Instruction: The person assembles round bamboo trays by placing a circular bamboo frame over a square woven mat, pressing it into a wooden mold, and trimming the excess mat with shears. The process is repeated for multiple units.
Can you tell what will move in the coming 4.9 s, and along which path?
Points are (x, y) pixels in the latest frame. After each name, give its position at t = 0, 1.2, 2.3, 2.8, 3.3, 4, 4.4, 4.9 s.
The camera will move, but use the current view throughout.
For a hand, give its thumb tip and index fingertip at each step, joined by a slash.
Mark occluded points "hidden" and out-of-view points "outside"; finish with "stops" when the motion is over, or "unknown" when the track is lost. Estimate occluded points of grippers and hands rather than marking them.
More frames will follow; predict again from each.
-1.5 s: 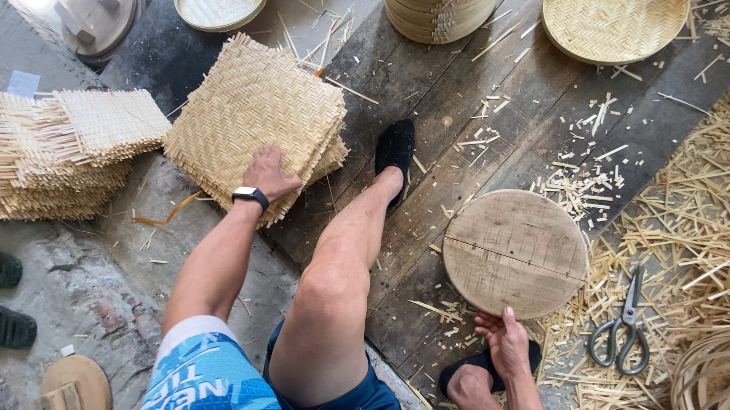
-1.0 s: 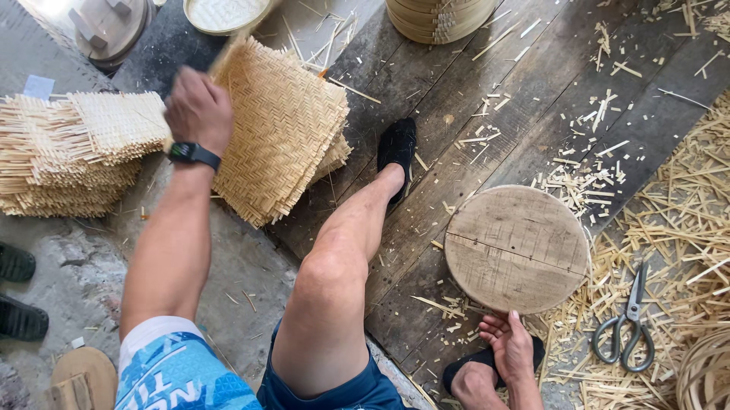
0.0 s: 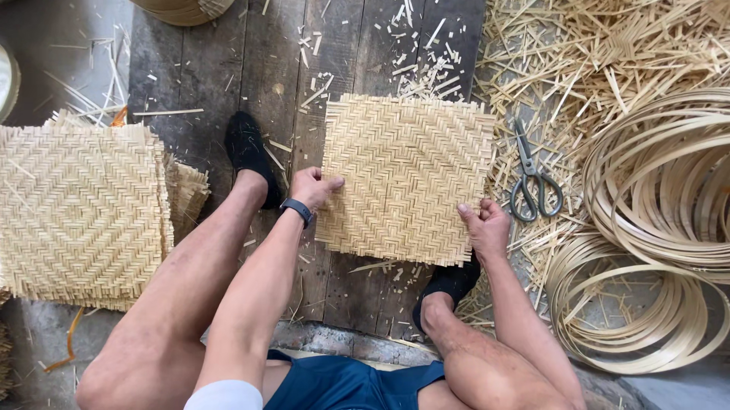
thin bamboo hoop: hidden hidden (597, 260) (479, 176) (418, 196) (413, 210) (405, 163) (403, 165)
left hand: (343, 177)/(334, 176) (346, 179)/(335, 174) (531, 235)/(537, 195) (351, 98)/(363, 128) (300, 99)/(302, 132) (309, 115)/(310, 145) (313, 141)/(321, 140) (333, 165)/(330, 156)
right hand: (460, 206)/(474, 198) (411, 221)/(421, 187) (657, 298)/(647, 288) (664, 146)/(654, 107) (523, 195)/(523, 147) (514, 195)/(516, 141) (489, 182)/(497, 167) (469, 181)/(478, 165)

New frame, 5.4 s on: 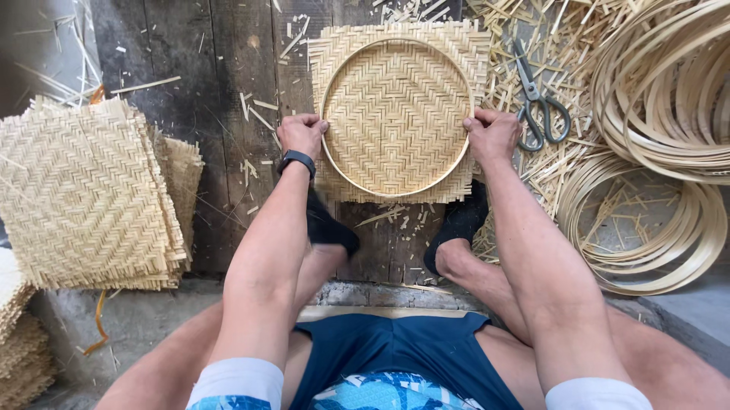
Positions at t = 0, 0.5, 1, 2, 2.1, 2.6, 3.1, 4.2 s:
square woven bamboo mat: (397, 114) (397, 114) (397, 114) (395, 118) (398, 121) (394, 144) (395, 151) (382, 138)
thin bamboo hoop: (397, 117) (395, 116) (400, 121) (395, 117) (398, 118) (394, 139) (395, 147) (382, 137)
left hand: (325, 123)/(317, 117) (325, 127)/(318, 123) (345, 90)/(331, 66) (393, 47)/(390, 56) (392, 43)/(382, 60) (388, 65)/(380, 81) (388, 67)/(385, 76) (322, 100)/(324, 115)
right hand: (469, 120)/(476, 109) (466, 124)/(474, 114) (384, 203)/(384, 130) (399, 69)/(412, 42) (407, 53)/(410, 56) (444, 78)/(441, 106) (441, 78)/(440, 101) (387, 76)/(394, 60)

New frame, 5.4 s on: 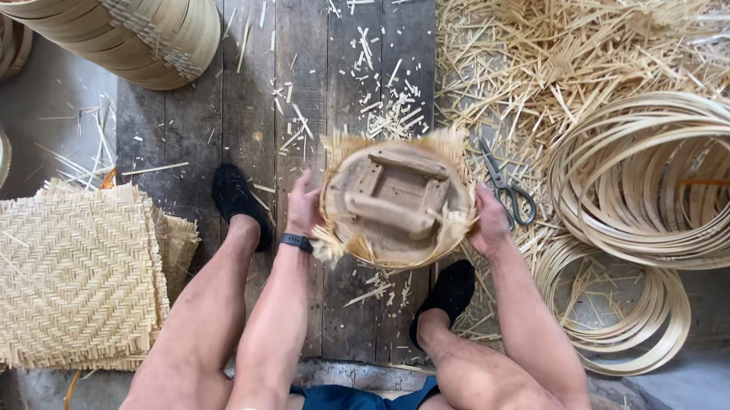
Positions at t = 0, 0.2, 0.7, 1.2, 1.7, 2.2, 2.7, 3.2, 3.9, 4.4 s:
square woven bamboo mat: (395, 200) (393, 209) (387, 219) (388, 226) (377, 212) (380, 213) (382, 215) (378, 216) (377, 221) (375, 224)
round wooden mold: (396, 203) (393, 210) (389, 220) (388, 226) (377, 213) (380, 214) (382, 215) (378, 216) (378, 221) (375, 224)
thin bamboo hoop: (396, 204) (393, 211) (389, 220) (388, 226) (377, 213) (380, 214) (382, 215) (378, 216) (378, 221) (375, 224)
metal shears: (502, 187) (502, 187) (502, 187) (499, 187) (485, 235) (459, 216) (469, 212) (447, 194) (443, 191) (448, 196)
left hand: (310, 181)/(339, 192) (328, 187)/(339, 191) (371, 237)/(349, 205) (413, 218)/(367, 196) (413, 229)/(396, 189) (415, 233)/(399, 190) (404, 249)/(410, 203) (390, 256)/(411, 215) (415, 243)/(387, 199) (400, 264)/(393, 211)
right hand: (480, 190)/(453, 191) (465, 199)/(450, 204) (400, 217)/(395, 186) (499, 211)/(518, 200) (475, 248)/(488, 244) (470, 224)/(479, 231) (474, 210)/(486, 210) (458, 207)/(477, 199) (463, 193)/(470, 196) (466, 196)/(473, 201)

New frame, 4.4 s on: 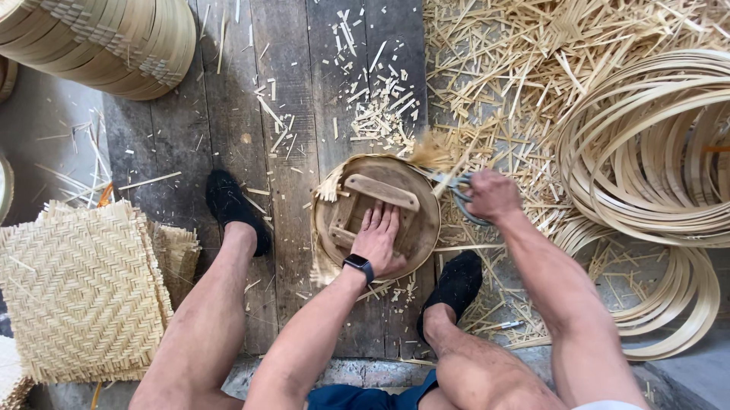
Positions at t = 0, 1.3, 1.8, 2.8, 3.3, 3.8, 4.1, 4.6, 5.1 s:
metal shears: (454, 184) (433, 184) (432, 179) (423, 173) (426, 173) (433, 179) (445, 181) (442, 184) (527, 131)
left hand: (404, 259)/(394, 205) (421, 232)/(386, 192) (414, 247)/(392, 198) (380, 267)/(400, 220) (420, 233)/(383, 197) (411, 256)/(391, 207) (403, 267)/(397, 217) (374, 278)/(394, 233) (389, 250)/(389, 233)
right hand: (471, 183)/(480, 188) (453, 201)/(478, 206) (453, 194)/(471, 192) (440, 186)/(446, 163) (442, 184)/(456, 185) (445, 184)/(462, 174) (457, 189)/(476, 182) (456, 197)/(476, 189) (504, 155)/(523, 164)

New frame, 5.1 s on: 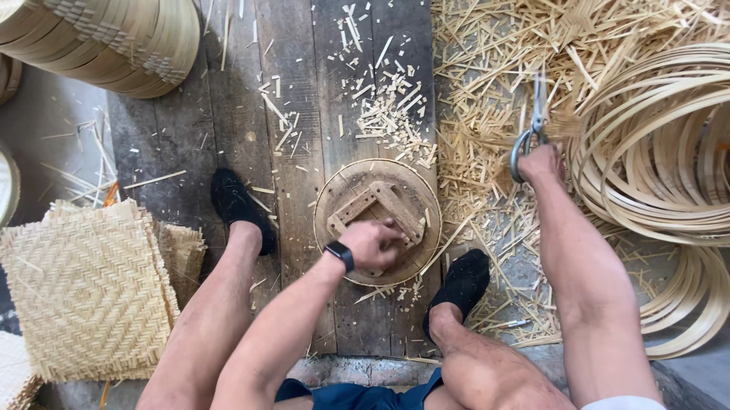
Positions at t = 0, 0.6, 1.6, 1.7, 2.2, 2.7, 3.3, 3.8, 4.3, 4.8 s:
square woven bamboo mat: (376, 222) (379, 222) (378, 218) (375, 207) (374, 207) (375, 208) (411, 174) (363, 189) outside outside
round wooden mold: (376, 222) (378, 222) (376, 218) (373, 207) (372, 206) (374, 207) (431, 193) (463, 260) (427, 241) (367, 198)
thin bamboo hoop: (376, 222) (379, 222) (378, 218) (375, 207) (374, 207) (375, 208) (413, 176) (363, 189) outside outside
metal shears: (535, 128) (522, 149) stops
square woven bamboo mat: (84, 289) (84, 289) (84, 289) (84, 289) (84, 289) (84, 289) (84, 289) (84, 289) (84, 289) (36, 320)
left hand: (393, 249)/(393, 232) (404, 167)/(397, 162) (319, 210)/(314, 209) (313, 218)/(313, 223) (355, 257)/(355, 254) (360, 249)/(356, 244) (374, 222)/(366, 192) (340, 235)/(347, 240) (318, 179)/(304, 147) (178, 271)/(118, 278)
right hand: (511, 151)/(530, 161) (433, 215)/(439, 217) (433, 227)/(437, 228) (431, 220)/(435, 222) (427, 221)/(433, 219) (431, 216)/(443, 210) (424, 186)/(415, 176) (504, 256)/(471, 245) (493, 229)/(464, 206) (440, 210)/(425, 198)

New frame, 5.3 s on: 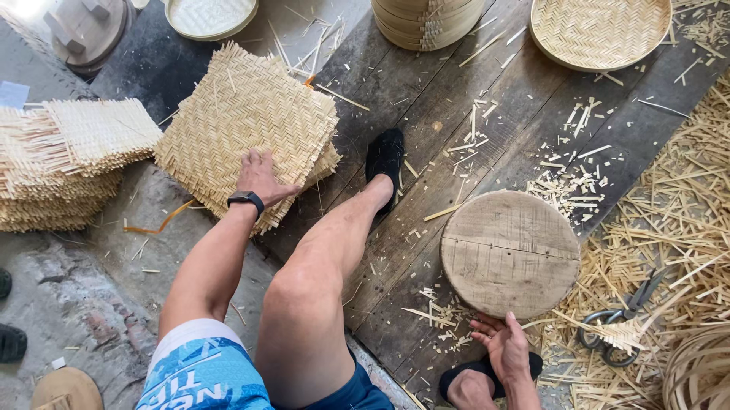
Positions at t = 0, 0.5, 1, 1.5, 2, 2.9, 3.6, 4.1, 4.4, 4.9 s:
square woven bamboo mat: (245, 131) (271, 53) (500, 266) (494, 260) (557, 301) (494, 246) (485, 241) (493, 245) (527, 276) (527, 276)
thin bamboo hoop: hidden hidden hidden hidden hidden hidden outside outside outside (599, 355)
left hand: (296, 186)/(265, 148) (269, 99)/(276, 79) (437, 311)/(457, 297) (440, 227)/(432, 222) (510, 332)/(519, 330) (445, 219)/(436, 202) (439, 210)/(425, 195) (447, 215)/(433, 192) (524, 222)/(506, 194) (563, 252)/(553, 270)
right hand: (511, 313)/(489, 306) (539, 324)/(528, 319) (537, 314)/(544, 311) (510, 295)/(553, 286) (484, 294)/(507, 274) outside outside outside outside (671, 386)/outside

